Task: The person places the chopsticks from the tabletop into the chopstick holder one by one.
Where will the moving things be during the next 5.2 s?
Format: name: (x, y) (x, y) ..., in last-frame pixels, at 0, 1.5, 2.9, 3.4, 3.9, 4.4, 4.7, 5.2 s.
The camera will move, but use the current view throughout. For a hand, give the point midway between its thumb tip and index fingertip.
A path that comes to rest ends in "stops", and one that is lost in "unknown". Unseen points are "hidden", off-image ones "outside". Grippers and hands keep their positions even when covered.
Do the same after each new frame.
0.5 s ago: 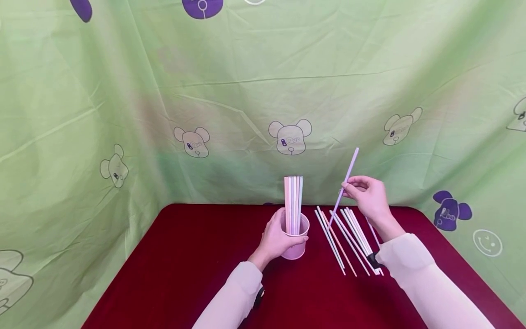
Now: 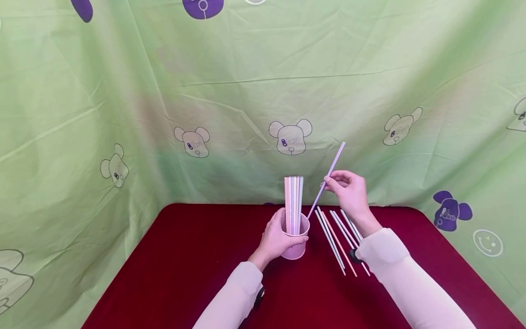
purple straw: (326, 180) (302, 205) stops
right hand: (334, 178) (308, 207) (347, 204) (363, 214) (374, 224) (381, 229) (380, 233) (384, 235)

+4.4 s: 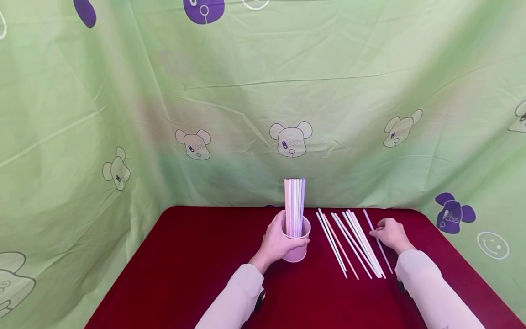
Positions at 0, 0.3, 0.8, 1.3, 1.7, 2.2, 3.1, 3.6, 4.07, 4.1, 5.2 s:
purple straw: (378, 241) (377, 242) (379, 245) (380, 231) (358, 207) (339, 186) (319, 189) (311, 196) (303, 203) (302, 203) (300, 208)
right hand: (383, 231) (382, 235) (385, 237) (386, 223) (366, 202) (346, 183) (323, 190) (316, 199) (309, 206) (308, 207) (336, 208)

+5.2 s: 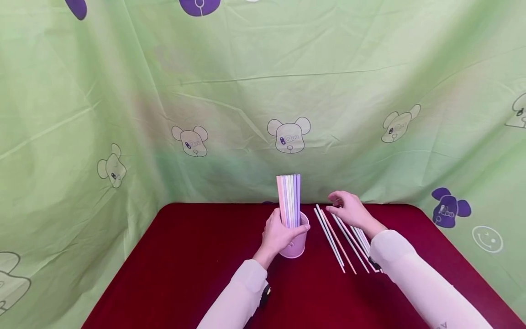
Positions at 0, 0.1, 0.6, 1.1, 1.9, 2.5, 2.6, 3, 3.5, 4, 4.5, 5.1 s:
pale yellow straw: (366, 240) (366, 240) (366, 240) (366, 239) (373, 241) (373, 236) (372, 232) (356, 209) (337, 182) (320, 181) (310, 192) (304, 197)
right hand: (334, 204) (340, 206) (360, 217) (367, 225) (377, 230) (378, 227) (377, 223) (364, 198) (346, 176) (329, 176) (316, 190) (309, 197)

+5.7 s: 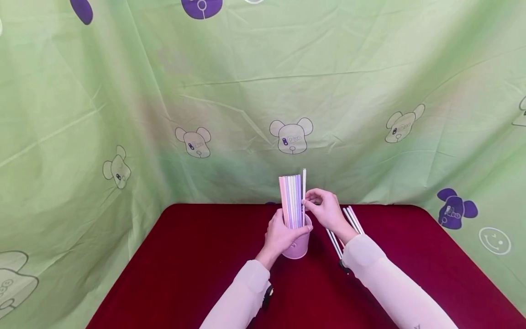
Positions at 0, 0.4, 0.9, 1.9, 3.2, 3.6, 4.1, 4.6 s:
pale pink straw: hidden hidden hidden (366, 240) (370, 240) (373, 240) (375, 230) hidden
right hand: (309, 201) (309, 203) (309, 206) (358, 206) (376, 231) (379, 233) (384, 224) unknown

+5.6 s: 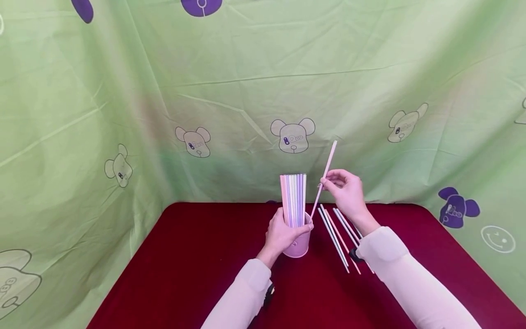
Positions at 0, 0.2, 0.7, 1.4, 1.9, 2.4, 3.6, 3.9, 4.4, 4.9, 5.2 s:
pale pink straw: (323, 180) (316, 187) (306, 197) (305, 204) stops
right hand: (329, 179) (322, 187) (311, 201) (311, 210) (313, 207) (337, 204) (368, 225) (370, 227) (376, 231) (379, 232) (377, 226)

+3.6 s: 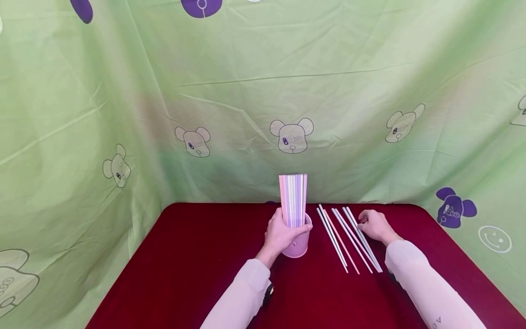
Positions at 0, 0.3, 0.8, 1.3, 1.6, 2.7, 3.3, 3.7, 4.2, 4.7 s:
pale green straw: (365, 239) (366, 239) (371, 241) (372, 241) (369, 235) (336, 177) (314, 187) (308, 196) (305, 201) (305, 204)
right hand: (366, 225) (368, 226) (374, 230) (377, 232) (375, 225) (342, 172) (321, 184) (313, 196) (311, 203) (310, 206)

